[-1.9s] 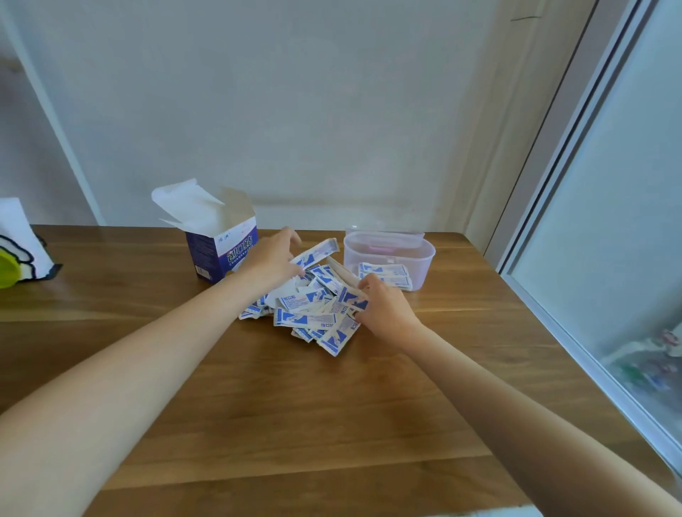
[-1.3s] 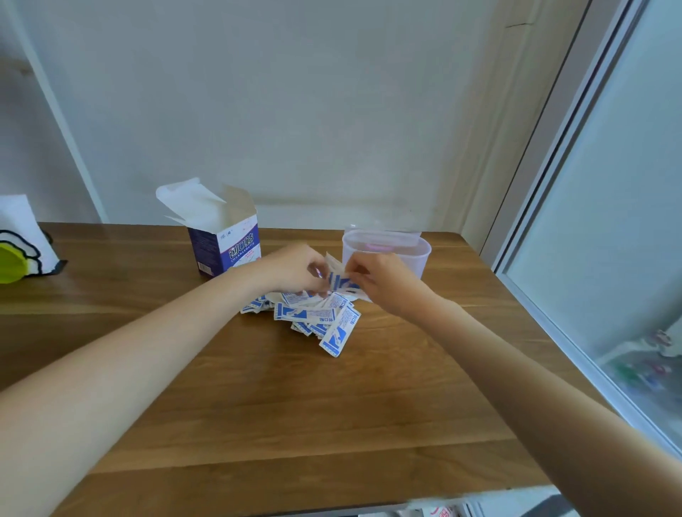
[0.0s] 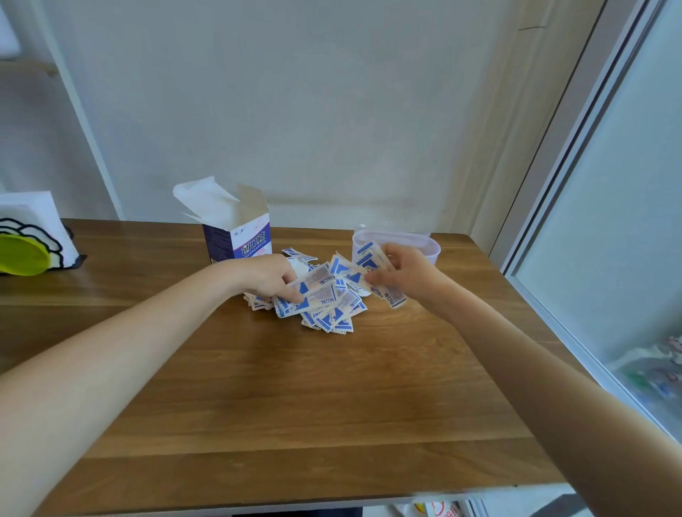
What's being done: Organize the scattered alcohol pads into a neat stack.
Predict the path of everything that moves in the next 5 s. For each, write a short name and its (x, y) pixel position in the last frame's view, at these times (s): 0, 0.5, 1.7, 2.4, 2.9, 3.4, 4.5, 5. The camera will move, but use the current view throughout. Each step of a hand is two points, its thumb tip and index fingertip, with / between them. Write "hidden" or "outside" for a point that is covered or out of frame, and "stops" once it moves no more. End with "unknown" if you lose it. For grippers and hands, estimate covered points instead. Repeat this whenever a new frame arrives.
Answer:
bunch of blue-and-white pads: (380, 273) (360, 291) (380, 316) (383, 310) (395, 241) (390, 265) stops
left hand: (304, 298)/(279, 289) (349, 299)/(341, 295) (379, 324)/(379, 315) (356, 297)/(361, 291) (361, 236)/(367, 225) (374, 232)/(372, 240) (392, 244)/(374, 245) (392, 242)/(377, 244)
right hand: (363, 275)/(366, 267) (364, 296)/(372, 295) (382, 324)/(397, 304) (403, 305)/(396, 309) (416, 239)/(418, 234) (418, 255)/(420, 251) (402, 260)/(410, 254) (404, 248)/(411, 268)

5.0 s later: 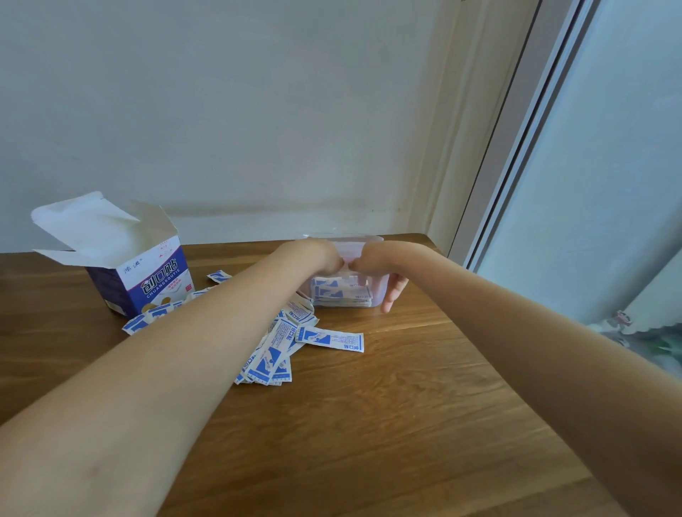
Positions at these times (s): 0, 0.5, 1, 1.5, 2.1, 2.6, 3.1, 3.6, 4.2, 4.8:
bunch of blue-and-white pads: hidden hidden (334, 339) (279, 313) (303, 313) (295, 286) (273, 324) (336, 299) (324, 336) (341, 325)
left hand: (338, 255)/(323, 257) (287, 274)/(271, 287) (266, 360)/(240, 351) (261, 355)/(241, 349) (247, 313)/(243, 311) (273, 351)/(281, 335) (271, 350)/(256, 350) (287, 320)/(293, 314) (315, 350)/(313, 320) (317, 327)/(325, 314)
right hand: (352, 262)/(364, 282) (321, 323)/(327, 313) (335, 335)/(340, 345) (283, 307)/(280, 307) (299, 318)/(293, 314) (298, 286)/(297, 282) (278, 320)/(283, 322) (352, 295)/(362, 311) (344, 334)/(336, 323) (364, 324)/(358, 319)

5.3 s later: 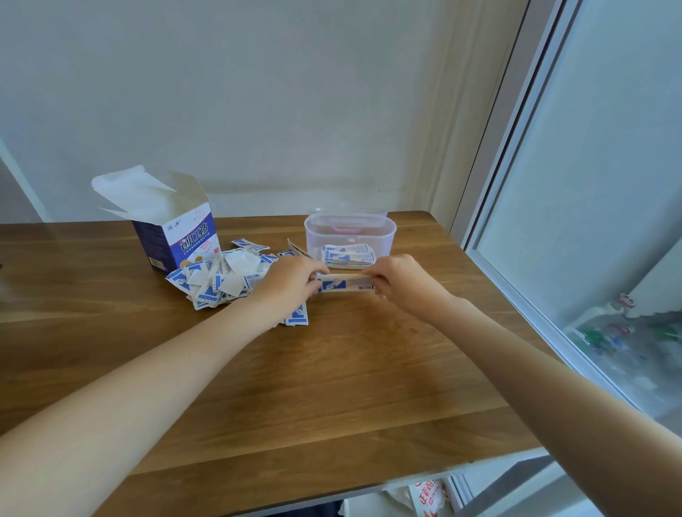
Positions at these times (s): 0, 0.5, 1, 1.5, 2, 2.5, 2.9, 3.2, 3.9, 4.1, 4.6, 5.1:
bunch of blue-and-white pads: (345, 282) (354, 204) (349, 243) (349, 248) (350, 249) (346, 249) stops
bunch of blue-and-white pads: hidden hidden hidden hidden hidden hidden (290, 315) (314, 286) (314, 280) (297, 297) (304, 278) (330, 301)
left hand: (322, 280)/(330, 266) (323, 199)/(325, 196) (329, 229)/(327, 233) (335, 239)/(329, 231) (339, 237)/(331, 237) (283, 234)/(280, 248) (275, 299)/(276, 300) (292, 292)/(288, 299) (281, 304)/(262, 305) (289, 302)/(283, 304) (280, 285)/(275, 289) (272, 299)/(268, 281)
right hand: (370, 275)/(359, 276) (389, 197)/(379, 196) (366, 225)/(370, 224) (356, 225)/(360, 227) (358, 224)/(361, 227) (324, 236)/(313, 245) (291, 312)/(284, 300) (303, 302)/(311, 297) (313, 283)/(312, 278) (295, 294)/(291, 292) (301, 273)/(308, 275) (342, 295)/(335, 297)

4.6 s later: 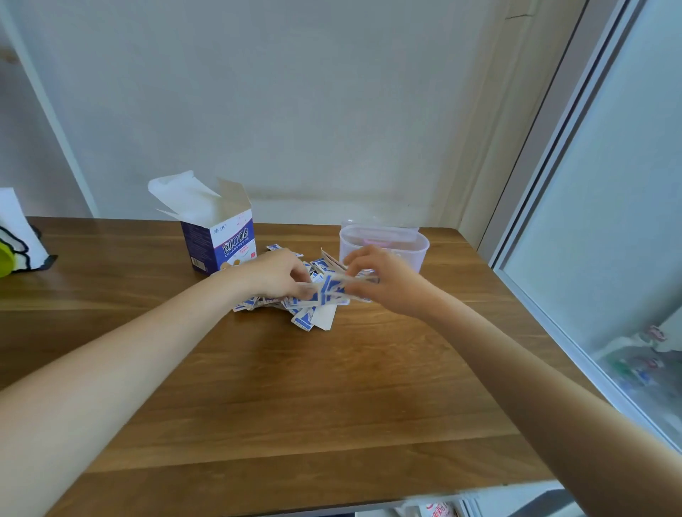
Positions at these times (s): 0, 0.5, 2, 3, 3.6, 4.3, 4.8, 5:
bunch of blue-and-white pads: (341, 288) (362, 312) (352, 283) (361, 267) (357, 292) (358, 259) (372, 302) (369, 298)
left hand: (317, 293)/(311, 296) (306, 305)/(302, 288) (292, 307)/(309, 291) (315, 265)/(315, 258) (319, 296)/(303, 295) (332, 268)/(333, 263) (360, 305)/(353, 301) (359, 304)/(352, 301)
right hand: (340, 283)/(345, 285) (374, 307)/(366, 308) (373, 283)/(355, 261) (373, 266)/(369, 252) (350, 293)/(345, 290) (384, 260)/(367, 238) (387, 314)/(393, 305) (378, 304)/(376, 297)

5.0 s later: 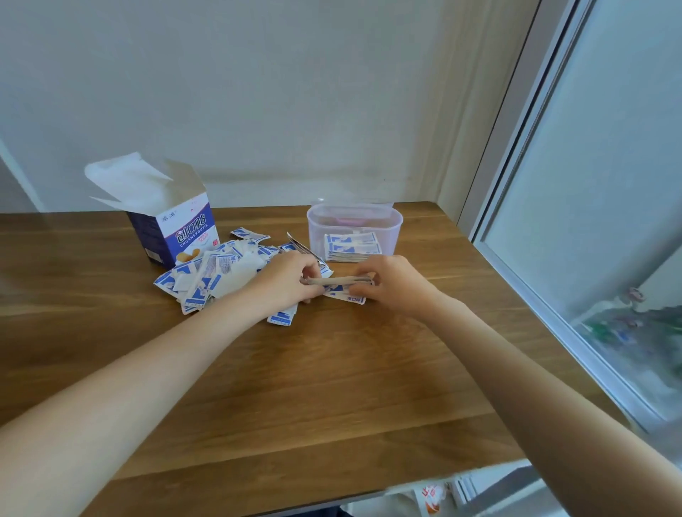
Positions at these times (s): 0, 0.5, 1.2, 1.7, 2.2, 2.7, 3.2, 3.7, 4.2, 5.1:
bunch of blue-and-white pads: (339, 281) (356, 260) (329, 299) (359, 252) (354, 268) (348, 259) (350, 298) (346, 264) (353, 235) (357, 240)
left hand: (328, 288)/(321, 285) (317, 288)/(322, 272) (300, 284)/(326, 274) (330, 289)/(337, 272) (333, 298)/(331, 275) (321, 301)/(322, 276) (333, 303)/(332, 295) (319, 259)/(329, 245) (339, 208)/(323, 216) (340, 217)/(355, 212)
right hand: (349, 287)/(347, 280) (372, 258)/(371, 256) (338, 294)/(344, 292) (362, 266)/(357, 264) (357, 276)/(361, 277) (363, 258)/(356, 245) (365, 298)/(362, 288) (371, 260)/(364, 254) (381, 224)/(381, 217) (360, 214)/(373, 237)

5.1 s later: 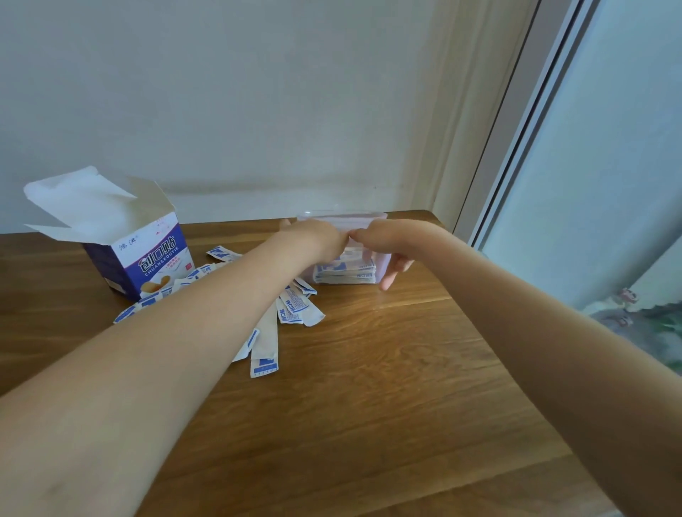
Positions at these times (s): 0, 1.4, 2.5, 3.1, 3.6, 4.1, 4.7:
bunch of blue-and-white pads: hidden (286, 312) (294, 300) (288, 292) (286, 313) (307, 276) (293, 316)
left hand: (329, 234)/(346, 228) (216, 305)/(210, 305) (222, 265)/(212, 270) (241, 361)/(225, 343) (257, 353)/(236, 356) (268, 311)/(273, 299) (275, 334)/(273, 327)
right hand: (352, 231)/(366, 255) (275, 289)/(256, 293) (295, 301)/(292, 308) (278, 288)/(278, 282) (278, 315)/(281, 325) (298, 273)/(296, 268) (297, 319)/(292, 313)

